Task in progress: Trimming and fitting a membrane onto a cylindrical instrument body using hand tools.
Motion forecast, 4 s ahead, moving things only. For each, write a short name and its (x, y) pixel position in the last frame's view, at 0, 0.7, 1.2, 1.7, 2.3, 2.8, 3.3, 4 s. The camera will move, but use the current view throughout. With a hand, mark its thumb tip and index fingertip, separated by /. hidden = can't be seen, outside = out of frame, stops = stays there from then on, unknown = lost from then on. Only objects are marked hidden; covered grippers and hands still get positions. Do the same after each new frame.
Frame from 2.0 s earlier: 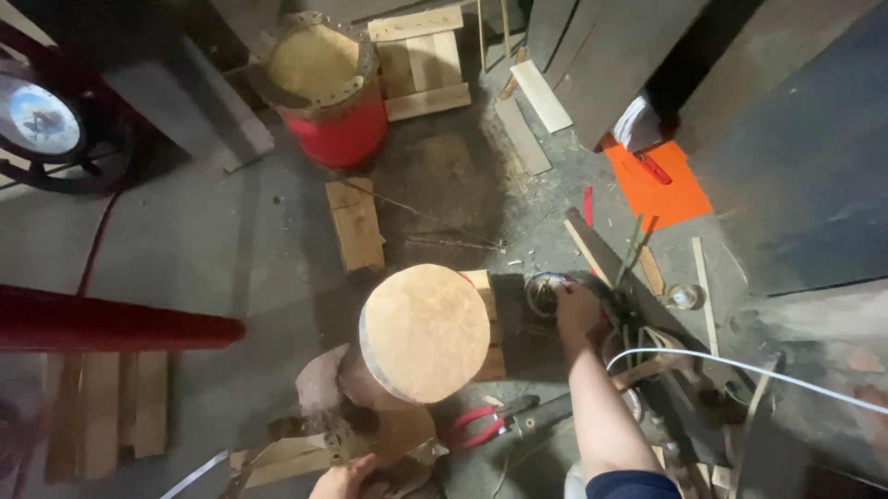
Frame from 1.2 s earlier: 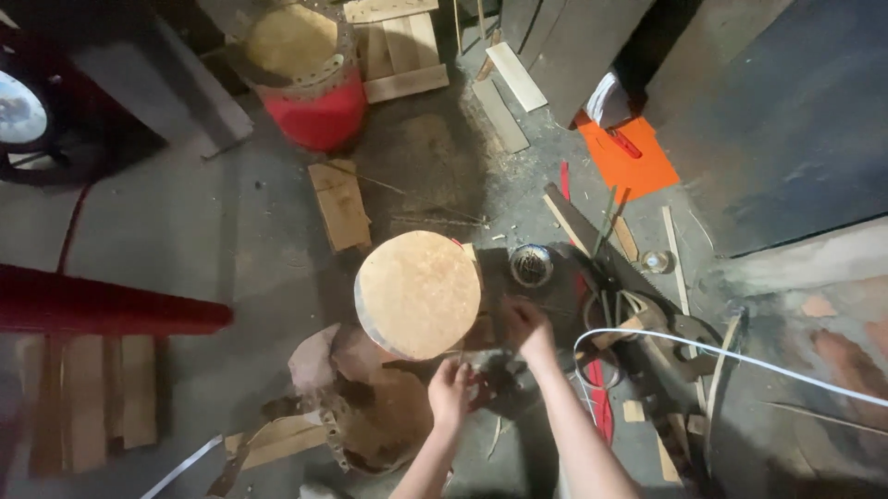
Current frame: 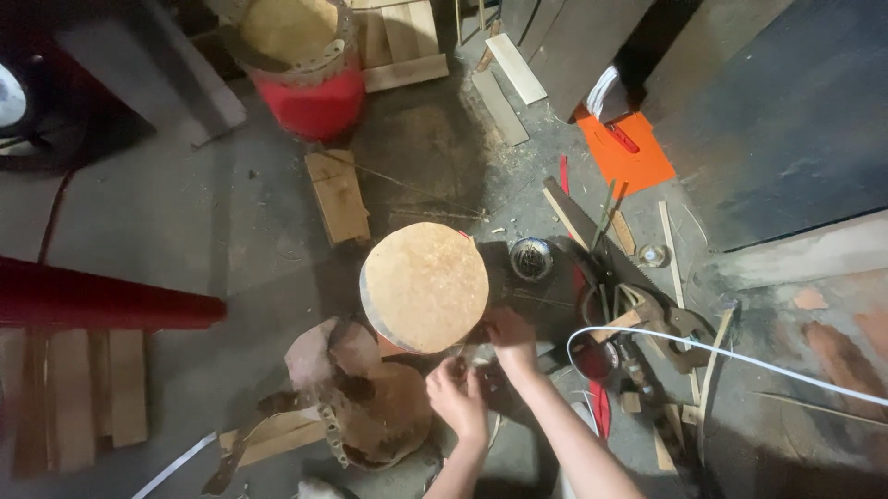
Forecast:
short dark hide scrap: (475, 358) (478, 354) (480, 351) (460, 405) (434, 480) (434, 480) hidden hidden
long curved dark hide strip: hidden hidden hidden hidden (305, 394) (335, 416) (466, 385) (472, 383)
left hand: (473, 373)/(455, 361) (480, 337)/(479, 338) (478, 367)/(475, 343) (375, 423)/(371, 404) (359, 363)/(324, 362) (341, 410)/(334, 407) (458, 406)/(459, 391) (462, 396)/(464, 387)
right hand: (490, 327)/(485, 318) (471, 309)/(473, 320) (483, 326)/(494, 330) (486, 330)/(488, 323) (499, 323)/(506, 325) (581, 316)/(574, 317) (551, 316)/(547, 313) (504, 317)/(497, 312)

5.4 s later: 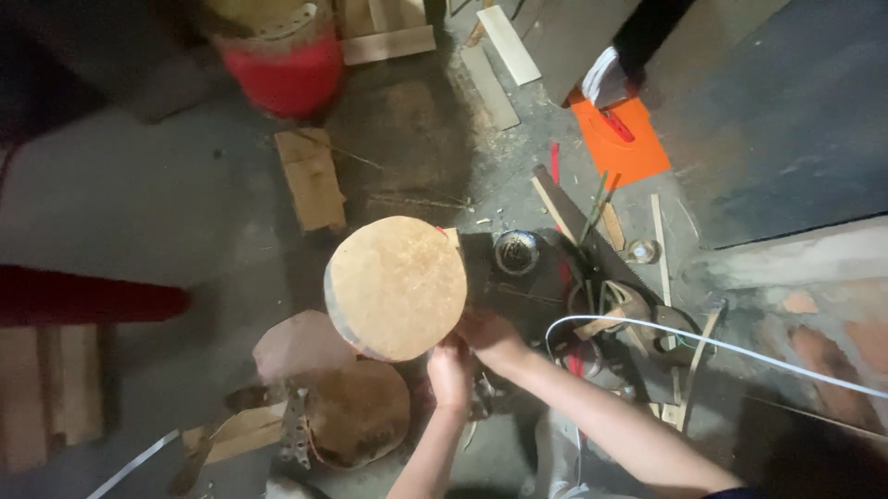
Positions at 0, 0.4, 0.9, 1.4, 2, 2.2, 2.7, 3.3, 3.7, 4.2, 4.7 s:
wooden-handled claw hammer: (605, 320) (605, 320) (604, 318) (652, 331) (524, 335) (513, 338) (518, 334) (516, 340) (513, 339) (516, 338) (520, 341)
right hand: (450, 319)/(445, 317) (484, 315)/(483, 306) (572, 310)/(582, 322) (630, 337)/(640, 328) (523, 359)/(515, 347) (512, 361)/(512, 352) (520, 361)/(513, 344) (520, 365)/(515, 356) (519, 366)/(517, 351) stops

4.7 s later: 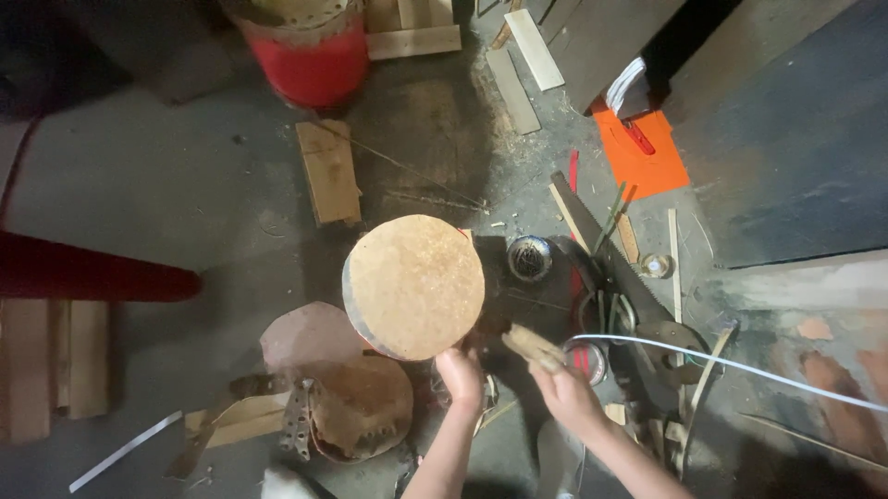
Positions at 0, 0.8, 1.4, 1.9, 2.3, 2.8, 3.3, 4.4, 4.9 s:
wooden-handled claw hammer: (533, 348) (530, 354) (536, 348) (553, 349) (549, 335) (543, 342) (529, 344) (532, 336) (552, 335)
long curved dark hide strip: (490, 388) (490, 385) (475, 373) (485, 360) (500, 372) (476, 385) (487, 395) (488, 394) (494, 398)
left hand: (471, 351)/(467, 343) (472, 351)/(467, 341) (452, 358)/(427, 350) (488, 370)/(486, 347) (502, 384)/(513, 359) (451, 345)/(466, 349) (457, 343)/(472, 344) (457, 342)/(467, 344) (467, 346)/(479, 350)
right hand: (535, 372)/(530, 356) (534, 380)/(529, 365) (540, 374)/(532, 371) (551, 372)/(544, 377) (537, 362)/(535, 356) (545, 363)/(533, 371) (531, 371)/(527, 354) (535, 366)/(530, 341) (554, 361)/(550, 354)

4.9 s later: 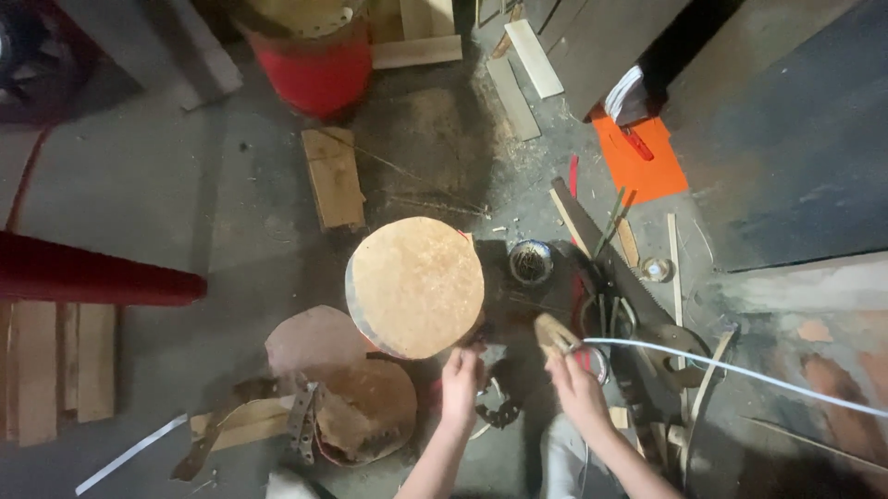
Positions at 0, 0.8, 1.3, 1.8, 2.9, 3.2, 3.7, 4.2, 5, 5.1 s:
wooden-handled claw hammer: (555, 341) (590, 330) (604, 322) (537, 320) (524, 357) (544, 354) (533, 359) (563, 319) (610, 333) (610, 333)
long curved dark hide strip: (497, 402) (508, 390) (504, 407) (498, 404) (497, 408) (497, 409) (497, 407) (499, 387) (512, 346) (524, 346)
left hand: (471, 351)/(482, 354) (500, 359)/(501, 367) (470, 350)/(474, 351) (462, 344)/(472, 348) (465, 350)/(477, 348) (465, 344)/(473, 352) (466, 348)/(476, 342) (495, 356)/(500, 364) (519, 359)/(519, 335) (526, 363)/(523, 338)
right hand: (557, 367)/(553, 359) (572, 352)/(592, 328) (588, 339)/(587, 330) (538, 346)/(525, 336) (532, 373)/(527, 356) (550, 379)/(544, 357) (536, 377)/(519, 354) (564, 347)/(552, 347) (562, 353)/(552, 345) (570, 353)/(546, 348)

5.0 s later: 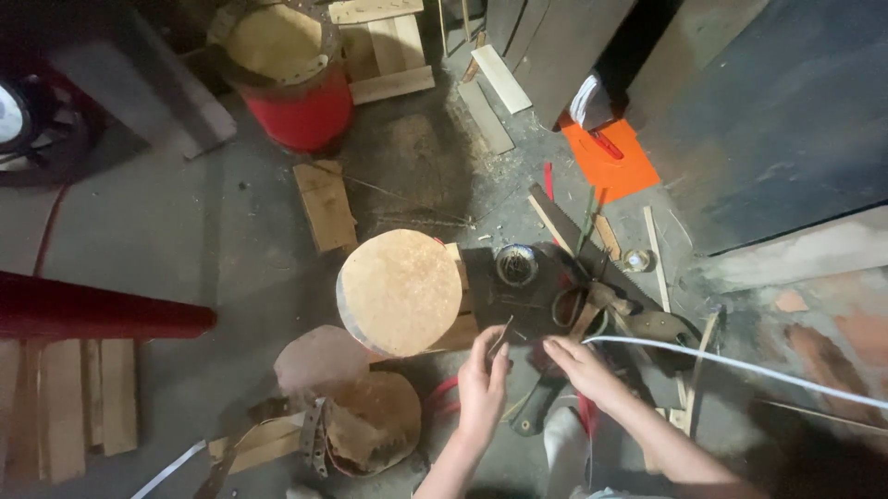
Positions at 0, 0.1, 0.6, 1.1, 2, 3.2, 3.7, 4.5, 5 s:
long curved dark hide strip: (498, 342) (508, 341) (501, 352) (449, 370) (439, 388) (437, 398) (451, 405) (365, 361) (357, 359)
left hand: (505, 354)/(504, 331) (511, 356)/(506, 334) (501, 377)/(508, 355) (434, 412)/(441, 378) (421, 405)/(441, 403) (431, 406)/(447, 401) (448, 427)/(446, 408) (358, 376)/(375, 344) (350, 378)/(364, 347)
right hand: (551, 348)/(541, 343) (554, 345)/(533, 344) (541, 371)/(537, 375) (477, 372)/(458, 374) (495, 387)/(479, 402) (473, 409)/(472, 406) (474, 405)/(474, 404) (537, 334)/(529, 331) (477, 344)/(468, 346)

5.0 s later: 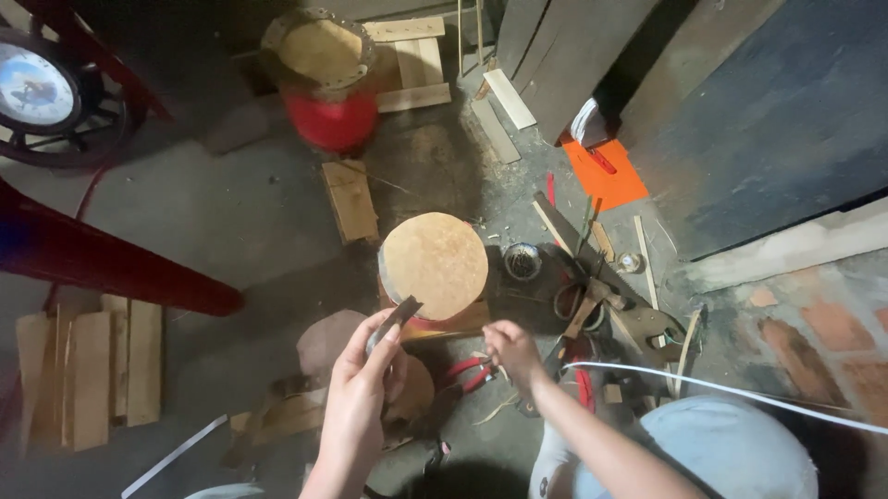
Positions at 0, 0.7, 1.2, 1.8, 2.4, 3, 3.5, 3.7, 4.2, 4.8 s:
small round tin of nails: (522, 262) (522, 262) (526, 260) (521, 298) stops
long curved dark hide strip: (395, 320) (396, 324) (386, 338) (396, 329) stops
left hand: (391, 335)/(400, 312) (391, 336)/(401, 316) (381, 354)/(388, 334) (395, 344)/(404, 322) stops
right hand: (487, 329)/(478, 332) (528, 318)/(527, 317) (535, 277)/(536, 280) (532, 318)/(532, 315) (534, 306)/(538, 304) (533, 317)/(536, 307) (537, 310)/(538, 304) (532, 307)/(542, 307) (530, 303)/(533, 300) (533, 300)/(532, 283)

